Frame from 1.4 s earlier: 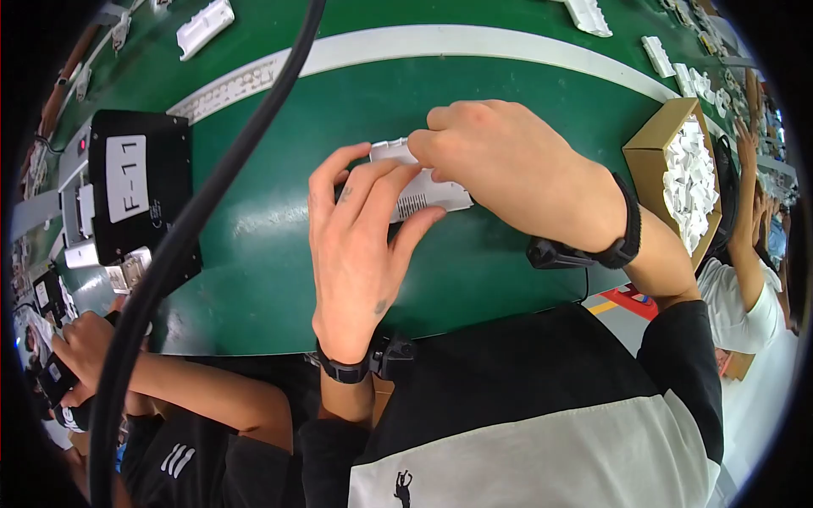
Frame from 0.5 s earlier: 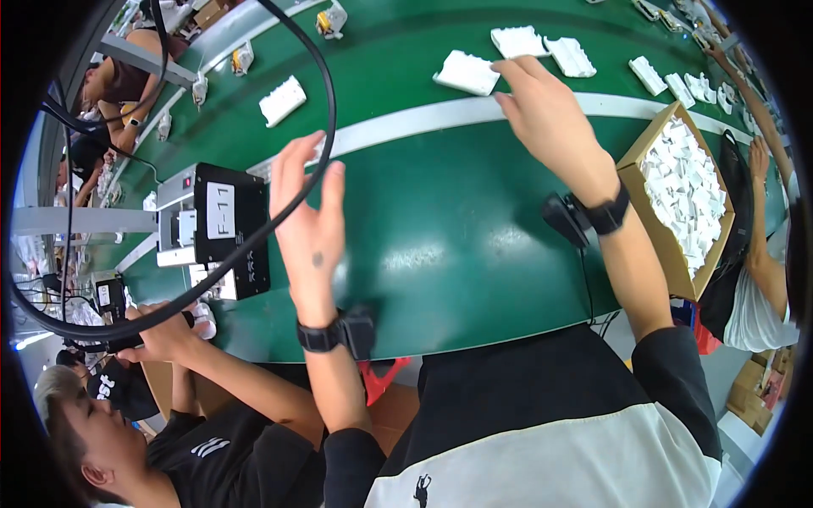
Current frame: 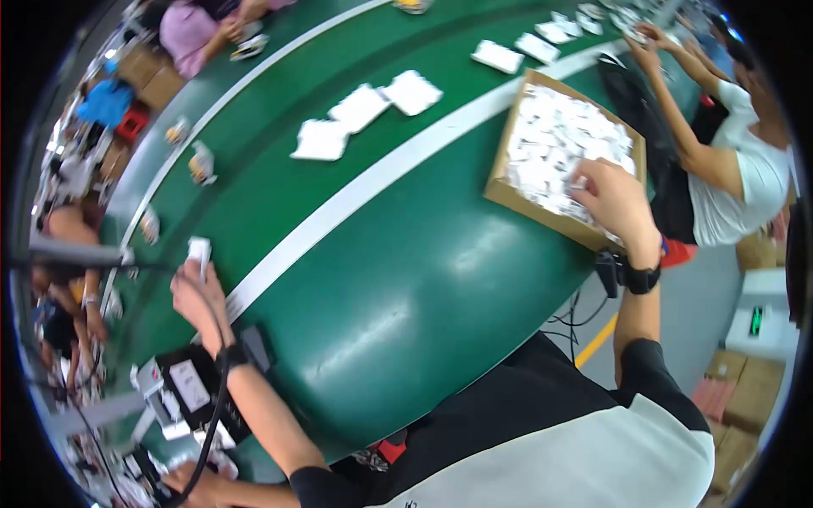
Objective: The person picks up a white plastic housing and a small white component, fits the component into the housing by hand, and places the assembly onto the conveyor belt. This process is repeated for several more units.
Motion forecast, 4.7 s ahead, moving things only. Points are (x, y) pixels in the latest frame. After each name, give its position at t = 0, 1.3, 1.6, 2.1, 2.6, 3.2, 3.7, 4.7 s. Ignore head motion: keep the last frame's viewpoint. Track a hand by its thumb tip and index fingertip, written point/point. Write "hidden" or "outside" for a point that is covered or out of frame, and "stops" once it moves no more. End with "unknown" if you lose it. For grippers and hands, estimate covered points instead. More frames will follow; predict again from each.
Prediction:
white plastic housing: (198, 257) (358, 274) (366, 268) (375, 265) (379, 256) (360, 259) (242, 184) (242, 184)
white plastic housing: hidden hidden hidden hidden (244, 450) (244, 450) (250, 459) (323, 312)
left hand: (209, 265)/(198, 263) (361, 303)/(338, 273) (363, 303)/(346, 277) (363, 301)/(348, 275) (365, 301)/(341, 273) (352, 294)/(326, 264) (261, 448)/(247, 447) (345, 340)/(331, 325)
right hand: (579, 194)/(582, 181) (365, 265)/(362, 259) (371, 264)/(368, 260) (362, 265)/(359, 260) (362, 269)/(361, 259) (364, 268)/(351, 255) (565, 167)/(561, 154) (483, 194)/(482, 177)

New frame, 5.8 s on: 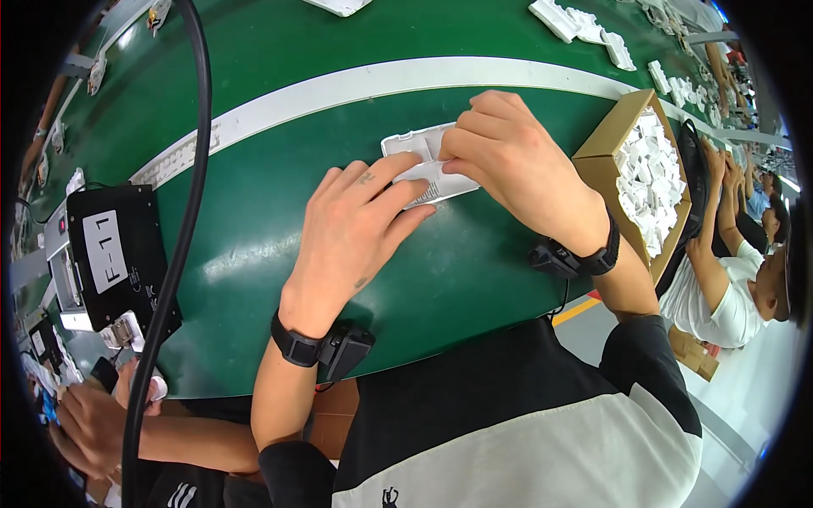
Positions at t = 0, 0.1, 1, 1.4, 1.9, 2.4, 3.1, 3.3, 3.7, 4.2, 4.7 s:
white plastic housing: (429, 166) (427, 164) (419, 157) (419, 151) (416, 160) (367, 138) (281, 31) stops
white plastic housing: hidden hidden hidden hidden hidden hidden (195, 358) (195, 358) (280, 286) (431, 210) (426, 216)
small white plastic component: (434, 163) (431, 162) (422, 156) (422, 146) (426, 150) hidden hidden hidden hidden hidden hidden
small white plastic component: hidden hidden hidden hidden hidden hidden hidden hidden hidden (499, 161) (474, 178)
left hand: (421, 210)/(414, 193) (417, 209)/(410, 192) (414, 201)/(405, 186) (415, 195)/(406, 186) (410, 198)/(424, 153) (373, 176)/(376, 130) (221, 290)/(217, 261) (178, 383)/(167, 374) (252, 302)/(245, 308) (397, 210)/(401, 190) (408, 217)/(409, 203)
right hand: (452, 169)/(456, 158) (446, 164)/(449, 156) (442, 153)/(447, 146) (436, 143)/(443, 131) (437, 148)/(444, 141) (489, 183)/(471, 138) (630, 187)/(628, 171) (626, 186)/(623, 172) (640, 170)/(654, 172) (500, 187)/(520, 182) (485, 187)/(488, 171)

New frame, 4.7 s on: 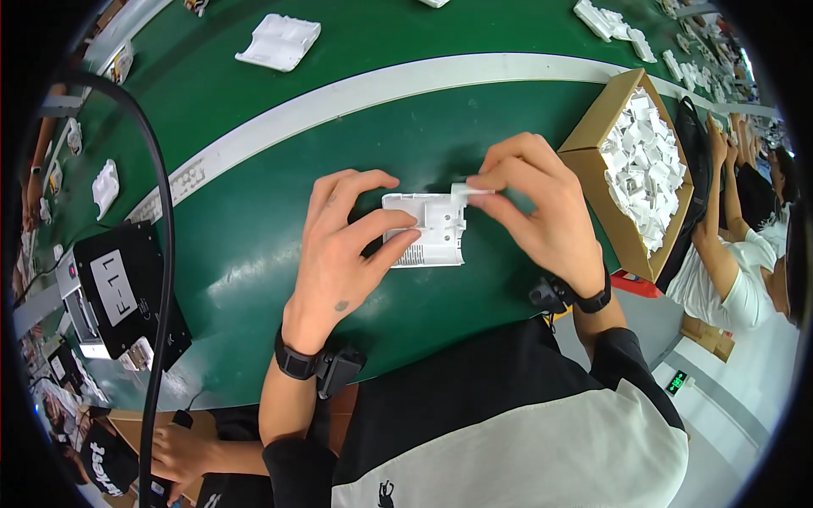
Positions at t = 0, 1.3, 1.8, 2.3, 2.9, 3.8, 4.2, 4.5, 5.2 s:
white plastic housing: (423, 230) (438, 223) (427, 214) (413, 216) (419, 215) (252, 60) stops
white plastic housing: (105, 188) (105, 188) (105, 188) (105, 188) (105, 188) (105, 188) (176, 124) (311, 158) (349, 173)
small white plastic component: (469, 192) (445, 219) (437, 216) (434, 213) hidden hidden hidden hidden hidden
small white plastic component: hidden hidden hidden hidden hidden hidden hidden (612, 164) (469, 170)
left hand: (405, 232)/(404, 219) (432, 229)/(421, 226) (432, 225)/(417, 218) (407, 225)/(408, 208) (414, 210)/(407, 204) (178, 122)/(168, 90) (196, 133)/(185, 129) (361, 197)/(345, 184) (365, 211)/(352, 181)
right hand: (481, 200)/(483, 185) (466, 222)/(466, 209) (465, 214)/(470, 209) (452, 221)/(455, 205) (447, 212)/(440, 205) (639, 204)/(641, 194) (664, 168)/(665, 159) (624, 169)/(622, 146) (477, 168)/(460, 158)

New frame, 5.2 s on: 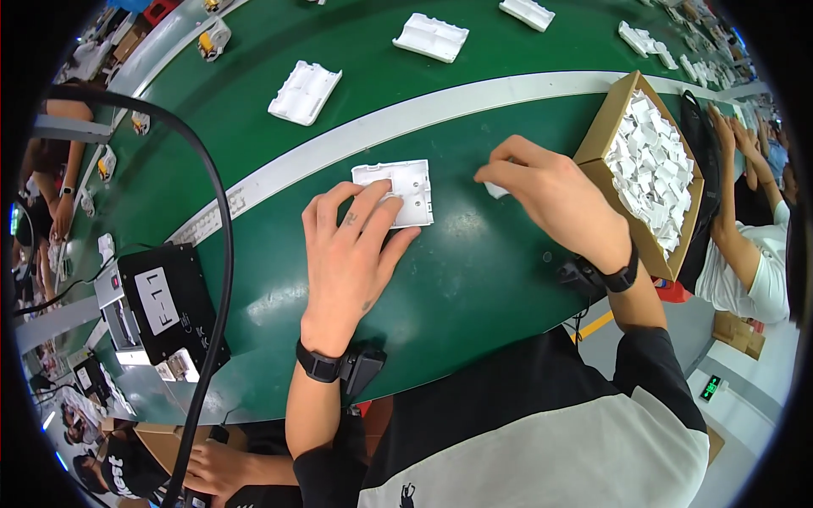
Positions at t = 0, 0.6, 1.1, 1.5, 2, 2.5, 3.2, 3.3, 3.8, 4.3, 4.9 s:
white plastic housing: (393, 194) (409, 197) (442, 199) (439, 197) (442, 204) (434, 196) (424, 199) (376, 188) (298, 122) (269, 82) (269, 82)
small white plastic component: (495, 188) (516, 218) (457, 200) (449, 198) (455, 196) hidden hidden hidden hidden hidden hidden
left hand: (404, 232)/(392, 204) (418, 236)/(409, 203) (445, 237)/(433, 190) (446, 238)/(439, 202) (442, 236)/(437, 199) (429, 198)/(426, 190) (431, 184)/(428, 173) (391, 168)/(391, 159) (320, 125)/(324, 113) (313, 133)/(297, 98) (317, 147)/(315, 129)
right hand: (503, 185)/(487, 177) (522, 218)/(521, 196) (461, 210)/(464, 198) (457, 203)/(464, 194) (465, 200)/(463, 192) (458, 194)/(457, 179) (588, 134)/(579, 116) (634, 128)/(628, 111) (637, 167)/(638, 165) (634, 159)/(636, 155) (446, 171)/(437, 166)

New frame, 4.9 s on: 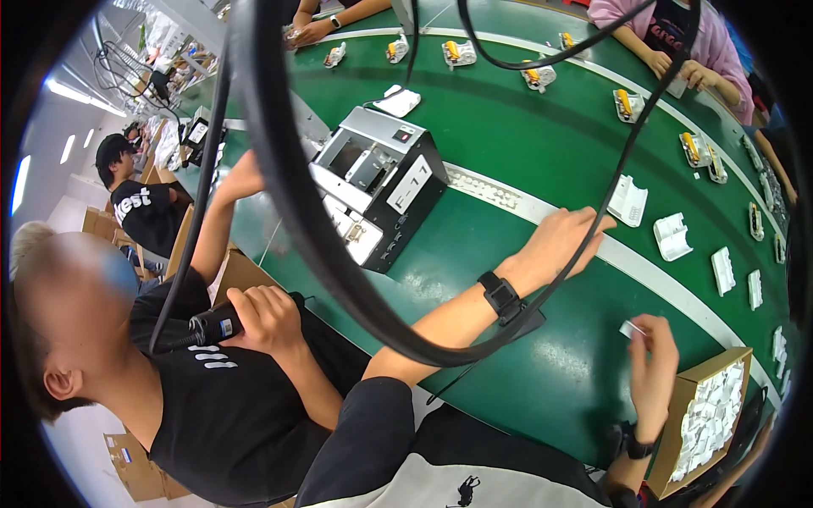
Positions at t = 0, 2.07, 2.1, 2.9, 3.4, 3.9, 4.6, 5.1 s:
small white plastic component: (631, 330) (607, 240) (608, 239) (604, 238) (603, 237) hidden hidden (603, 233)
left hand: (597, 235)/(608, 224) (595, 237)/(595, 234) stops
right hand: (638, 332)/(638, 324) (607, 239)/(613, 237) (606, 239)/(612, 237) (604, 238)/(606, 236) (603, 238)/(606, 235) unknown

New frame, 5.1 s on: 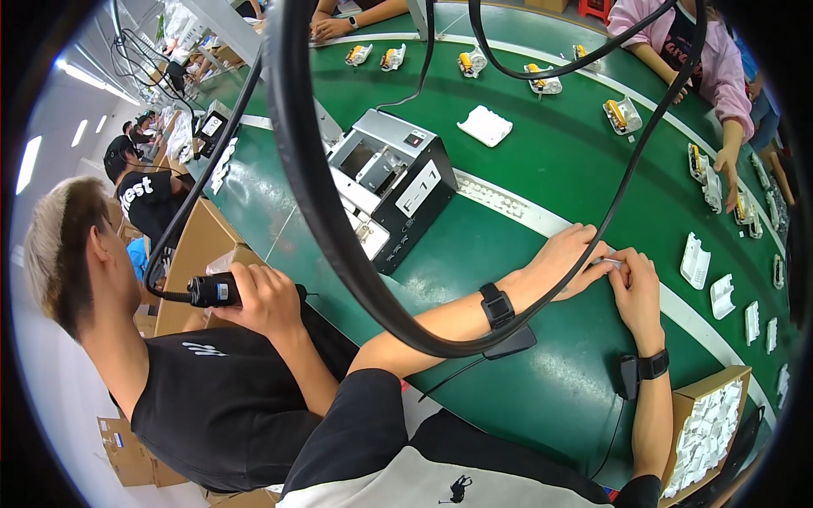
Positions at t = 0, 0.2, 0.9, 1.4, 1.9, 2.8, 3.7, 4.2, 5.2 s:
white plastic housing: (485, 126) (485, 126) (578, 209) (608, 268) (605, 267) (612, 271) (610, 276) (623, 283) (628, 276)
small white plastic component: (612, 262) (609, 266) (612, 259) (607, 276) (601, 278) (607, 278) (601, 271) hidden hidden
left hand: (607, 266)/(602, 258) (567, 204)/(578, 195) (538, 228)/(552, 214) (577, 294)/(596, 261) (578, 295)/(598, 270) (578, 295)/(600, 272) (579, 291)/(599, 269) (581, 294)/(603, 269) (597, 260)/(593, 254)
right hand: (611, 267)/(614, 263) (611, 266)/(615, 263) (615, 261)/(619, 260) (609, 281)/(617, 275) (599, 284)/(607, 283) (605, 283)/(612, 278) (607, 278)/(610, 272) (718, 345)/(728, 329) (683, 437)/(690, 428)

